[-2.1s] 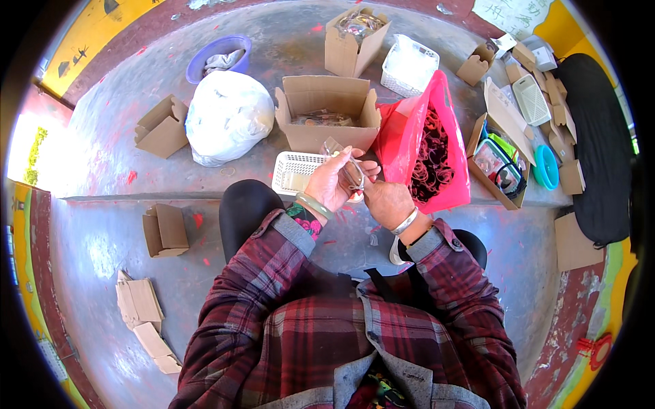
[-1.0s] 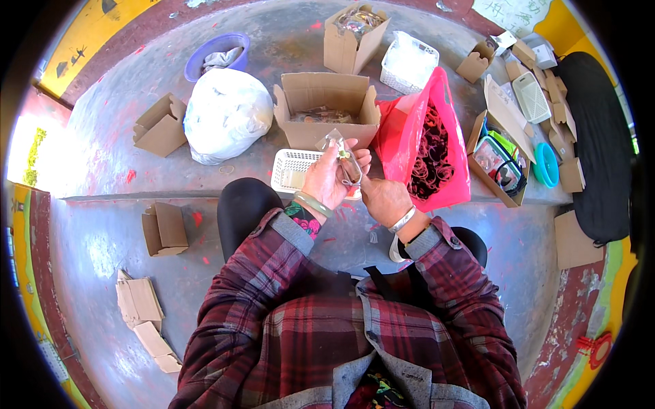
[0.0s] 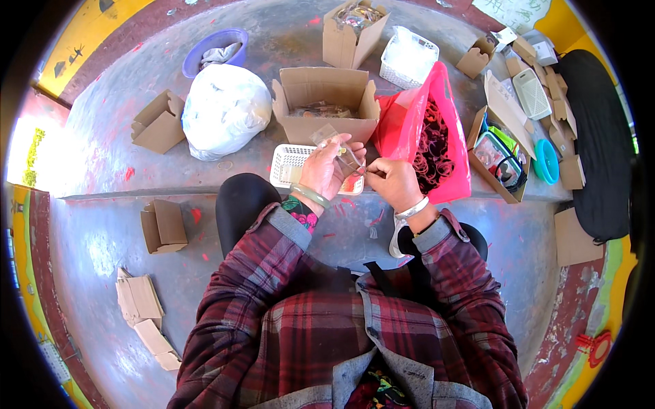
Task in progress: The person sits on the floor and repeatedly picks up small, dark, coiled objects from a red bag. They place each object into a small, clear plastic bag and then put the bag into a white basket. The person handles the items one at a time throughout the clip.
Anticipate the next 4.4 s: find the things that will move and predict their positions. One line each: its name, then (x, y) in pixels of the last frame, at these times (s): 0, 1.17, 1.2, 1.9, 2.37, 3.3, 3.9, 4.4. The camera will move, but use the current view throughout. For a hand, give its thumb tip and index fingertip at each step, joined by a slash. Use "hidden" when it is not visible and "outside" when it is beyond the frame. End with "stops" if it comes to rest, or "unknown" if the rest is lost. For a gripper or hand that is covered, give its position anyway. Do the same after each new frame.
small clear plastic bag: (339, 150) (338, 151) (338, 151) (345, 151) (344, 150) (332, 143) (367, 140) (377, 163)
brown hair ties with yellow beads: (347, 158) (342, 156) (342, 156) (350, 157) (349, 157) (335, 145) (365, 139) (377, 163)
left hand: (335, 137)/(348, 136) (329, 135)/(345, 132) (329, 135)/(345, 132) (336, 138)/(352, 133) (338, 137)/(355, 134) (328, 134)/(336, 127) (369, 163)/(379, 164) (373, 170)/(376, 161)
right hand: (366, 174)/(370, 172) (360, 179)/(356, 162) (360, 179)/(355, 160) unknown

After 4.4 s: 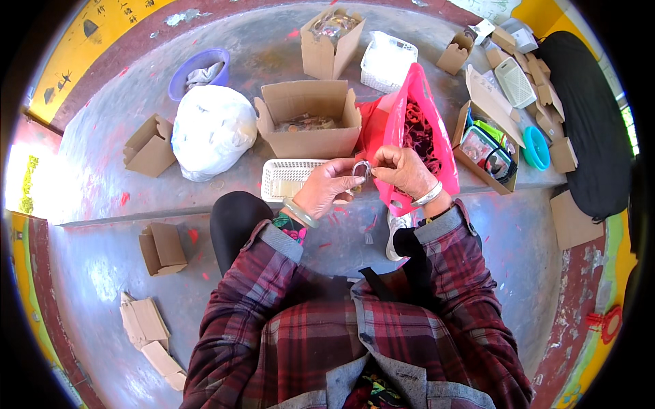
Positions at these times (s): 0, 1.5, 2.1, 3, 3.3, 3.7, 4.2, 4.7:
small clear plastic bag: (361, 171) (354, 177) (353, 179) (350, 185) (349, 185) (350, 189) (346, 181) (349, 183)
brown hair ties with yellow beads: (361, 171) (354, 177) (353, 179) (350, 187) (349, 187) (350, 191) (346, 183) (349, 184)
left hand: (358, 177)/(361, 168) (355, 172)/(362, 166) (356, 174)/(363, 166) (346, 168)/(355, 167) (344, 166)/(354, 165) (347, 169)/(357, 168) (338, 161)/(347, 161) (341, 163)/(351, 163)
right hand: (375, 172)/(376, 170) (371, 169)/(365, 161) (370, 176)/(365, 167) (363, 182)/(361, 176) (361, 178)/(358, 169) (360, 183)/(357, 177) (360, 174)/(360, 163) (362, 174)/(364, 167)

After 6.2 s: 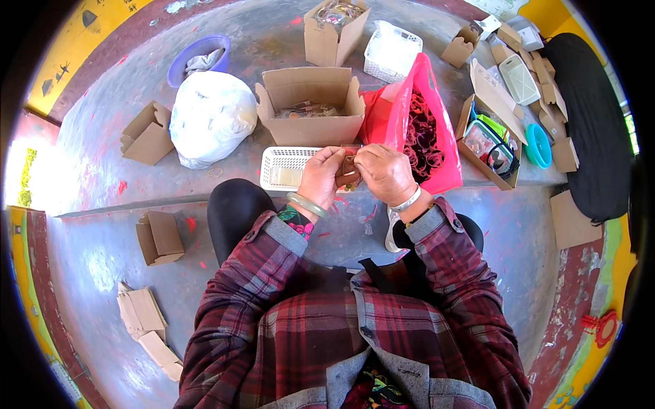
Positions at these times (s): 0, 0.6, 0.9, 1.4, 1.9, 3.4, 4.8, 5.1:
small clear plastic bag: (348, 174) (349, 177) (350, 176) (351, 182) (356, 182) (360, 167) (353, 173) (359, 180)
left hand: (341, 150)/(350, 150) (343, 153)/(353, 154) (342, 153)/(352, 153) (346, 155)/(354, 157) (352, 158)/(359, 156) (349, 154)/(355, 153) (349, 156)/(356, 153) (356, 160)/(365, 156)

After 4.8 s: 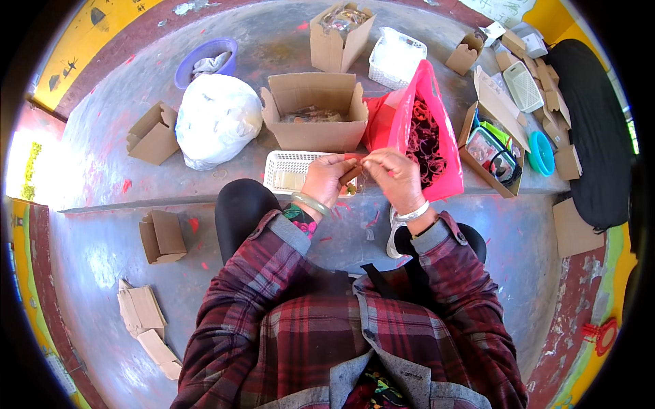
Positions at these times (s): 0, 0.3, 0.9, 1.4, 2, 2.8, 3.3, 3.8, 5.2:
left hand: (351, 161)/(358, 159) (357, 165)/(366, 161) (360, 170)/(368, 167) (360, 179)/(365, 180) (359, 179)/(364, 176) (357, 184)/(363, 181) (360, 179)/(366, 176) (361, 173)/(367, 169) (352, 167)/(363, 166)
right hand: (371, 162)/(369, 158) (373, 163)/(371, 157) (369, 171)/(369, 170) (368, 177)/(371, 177) (368, 176)/(371, 175) (368, 181)/(369, 179) (368, 176)/(371, 175) (372, 168)/(373, 168) (467, 283)/(471, 281)

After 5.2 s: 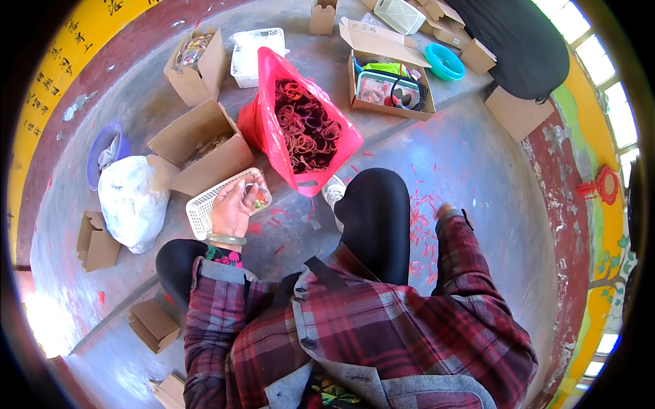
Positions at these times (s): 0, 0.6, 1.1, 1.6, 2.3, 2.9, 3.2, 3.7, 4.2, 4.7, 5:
right hand: (432, 215)/(435, 210) (393, 135)/(388, 135) (252, 175)/(252, 172) (256, 174)/(256, 175) (257, 176)/(251, 172) (260, 175)/(254, 175) (260, 174)/(253, 174) (253, 170)/(249, 168) (254, 174)/(252, 174) (259, 167)/(258, 167) (258, 175)/(255, 175)

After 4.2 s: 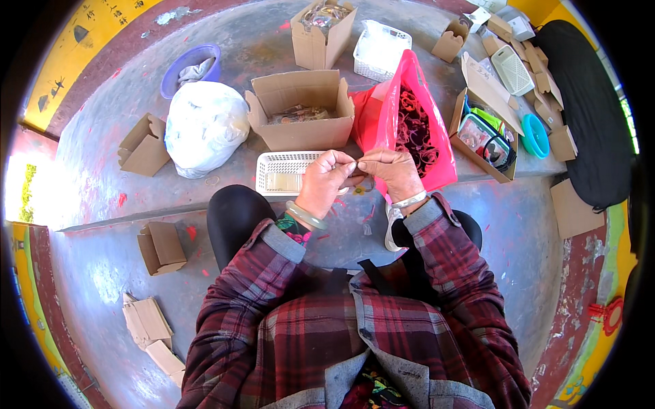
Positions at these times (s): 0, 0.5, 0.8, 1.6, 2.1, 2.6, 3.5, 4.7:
small clear plastic bag: (360, 179) (364, 175) (363, 186) (365, 182) (355, 184) (354, 189) (351, 194) (351, 180)
brown hair ties with yellow beads: (360, 180) (364, 176) (363, 187) (365, 184) (354, 187) (353, 191) (350, 196) (351, 182)
left hand: (350, 164)/(352, 163) (351, 159)/(355, 160) (354, 170)/(357, 172) (308, 339)/(332, 297) outside outside outside (337, 151)/(351, 161)
right hand: (363, 163)/(360, 162) (371, 160)/(369, 159) (366, 167)/(363, 165) (378, 167)/(374, 167) (364, 170)/(361, 172) (362, 174)/(360, 176) (360, 175)/(357, 178) (367, 165)/(361, 167)

